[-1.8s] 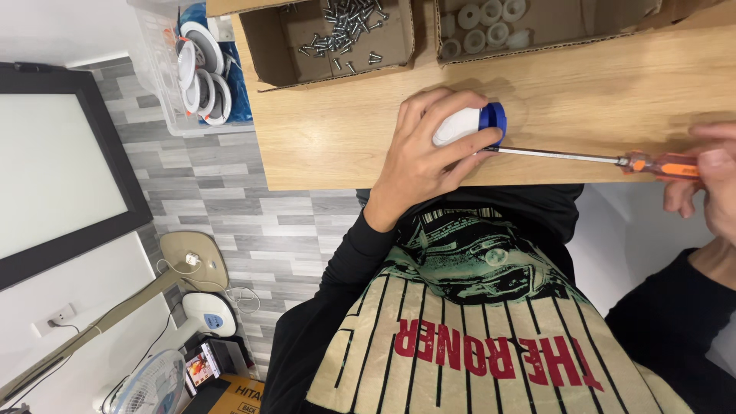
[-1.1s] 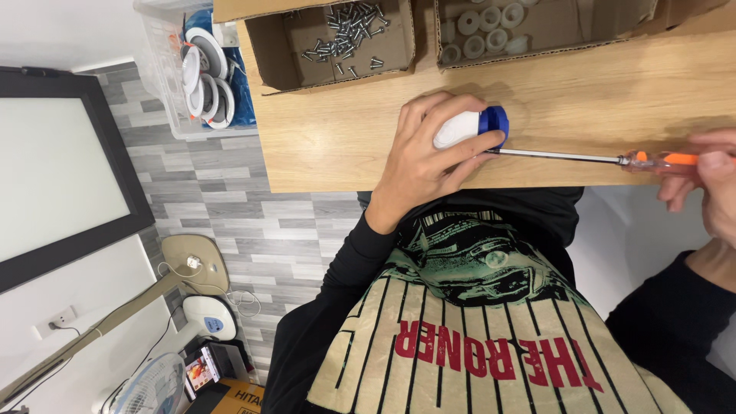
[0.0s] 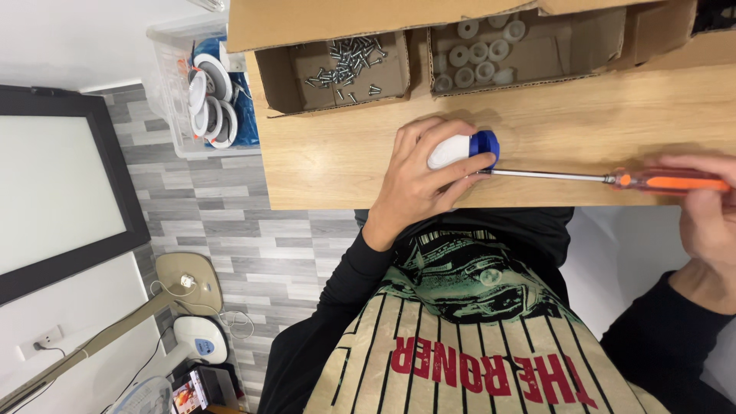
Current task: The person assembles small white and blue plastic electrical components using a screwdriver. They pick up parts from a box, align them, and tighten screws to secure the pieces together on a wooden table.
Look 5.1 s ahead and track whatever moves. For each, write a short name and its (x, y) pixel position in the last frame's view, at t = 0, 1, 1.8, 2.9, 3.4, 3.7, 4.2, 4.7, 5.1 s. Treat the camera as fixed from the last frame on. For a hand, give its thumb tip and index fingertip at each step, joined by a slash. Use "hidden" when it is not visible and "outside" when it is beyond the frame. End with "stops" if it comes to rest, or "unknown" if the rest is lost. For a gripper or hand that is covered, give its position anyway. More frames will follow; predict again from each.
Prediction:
orange-handled screwdriver: (609, 179) (607, 171) (611, 162) (645, 171) (631, 172) (643, 160) (643, 157) (622, 163) (611, 173)
blue flip-lid socket with black back: (485, 149) (481, 146) (481, 162) (472, 169) (472, 169) (472, 169) (477, 160) stops
small silver screw: (483, 171) (472, 169) (478, 183) (388, 129) (356, 108) hidden hidden hidden hidden
left hand: (487, 172)/(492, 157) (467, 166)/(486, 155) (478, 178)/(486, 172) (389, 143)/(380, 134) (360, 110)/(340, 118) (444, 178)/(421, 152) (477, 176)/(454, 134) (478, 182)/(464, 163) (477, 185)/(474, 163)
right hand: (692, 179)/(671, 161) (657, 186)/(681, 165) (666, 185)/(680, 172) (695, 209)/(723, 206) (686, 202)/(714, 194) (710, 188)/(728, 168) (734, 173)/outside (705, 177)/(719, 171) (689, 183)/(705, 180)

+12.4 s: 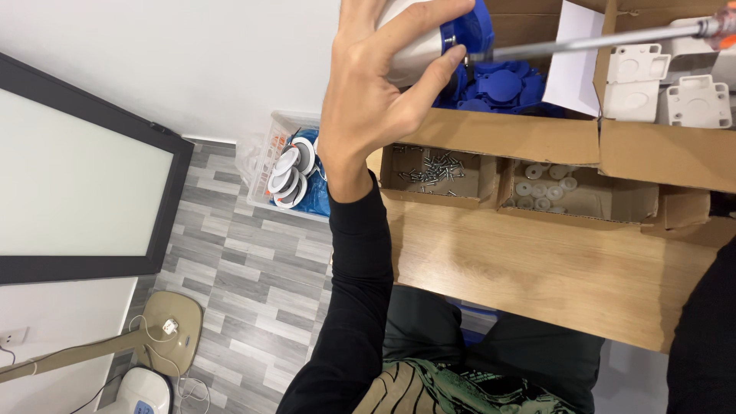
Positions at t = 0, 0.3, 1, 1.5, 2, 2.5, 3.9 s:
orange-handled screwdriver: hidden (717, 189) (529, 114) (533, 117) (495, 162) hidden outside
white square socket housing: (412, 40) (426, 48) (428, 85) (425, 97) (445, 105) (473, 117) (558, 297)
blue flip-lid socket with black back: (469, 29) (486, 37) (478, 83) (476, 82) (505, 93) (543, 108) outside
small silver screw: (452, 39) (467, 51) (471, 95) (479, 106) (466, 159) hidden hidden
left hand: (457, 45)/(465, 5) (474, 57)/(483, 18) (468, 104)/(482, 67) (470, 111)/(481, 81) unknown

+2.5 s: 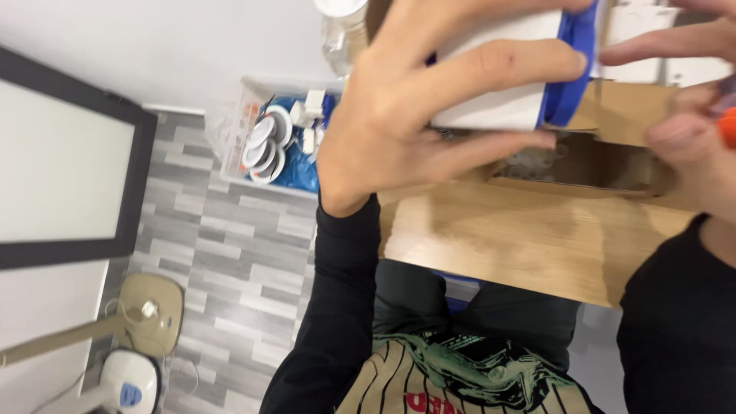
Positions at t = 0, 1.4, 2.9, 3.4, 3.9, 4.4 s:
white square socket housing: (497, 71) (534, 261) (525, 253) stops
blue flip-lid socket with black back: (572, 63) outside outside outside outside outside
left hand: (565, 132)/(568, 62) (533, 297)/(567, 237) outside outside outside outside

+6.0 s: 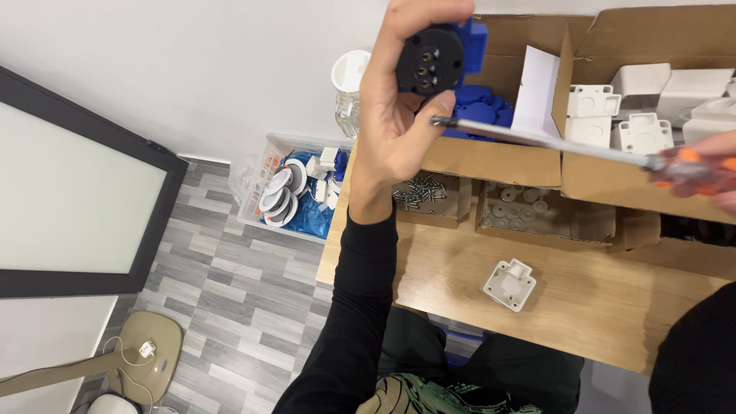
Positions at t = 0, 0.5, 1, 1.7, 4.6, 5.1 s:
orange-handled screwdriver: (638, 160) (658, 146) (681, 131) (656, 156) (613, 156) (695, 140)
blue flip-lid socket with black back: (440, 58) (454, 80) (467, 77) (449, 113) (421, 89) (419, 25)
left hand: (450, 89)/(463, 14) (418, 67)/(480, 52) (433, 36)/(485, 51) (401, 83)/(467, 81) (374, 55)/(431, 53) (446, 44)/outside

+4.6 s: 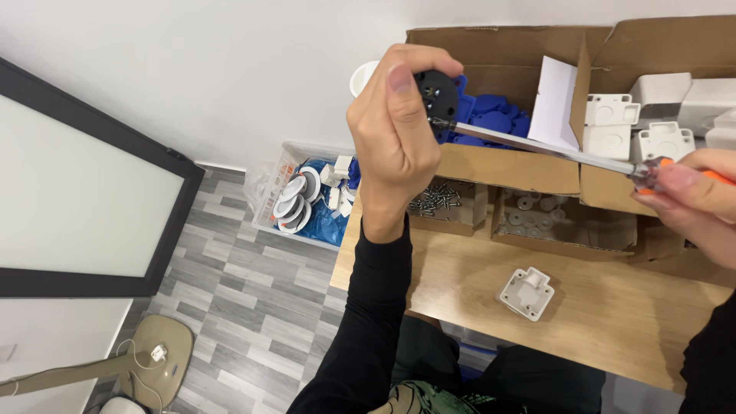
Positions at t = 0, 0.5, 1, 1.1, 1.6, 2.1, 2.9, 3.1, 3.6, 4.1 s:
orange-handled screwdriver: (630, 169) (715, 153) outside outside (651, 200) outside (632, 185) (618, 186) outside (627, 222)
blue flip-lid socket with black back: (440, 103) (439, 43) (571, 91) (599, 104) (615, 135) (590, 141) (589, 128) (595, 128) (575, 139) (597, 142)
left hand: (397, 72)/(450, 70) (464, 61)/outside (579, 84)/(583, 65) (584, 87)/(606, 76) (606, 98)/(634, 103) (594, 85)/(612, 126) (590, 77)/(592, 116) (603, 88)/(592, 125) (587, 85)/(590, 130) (604, 93)/(599, 134)

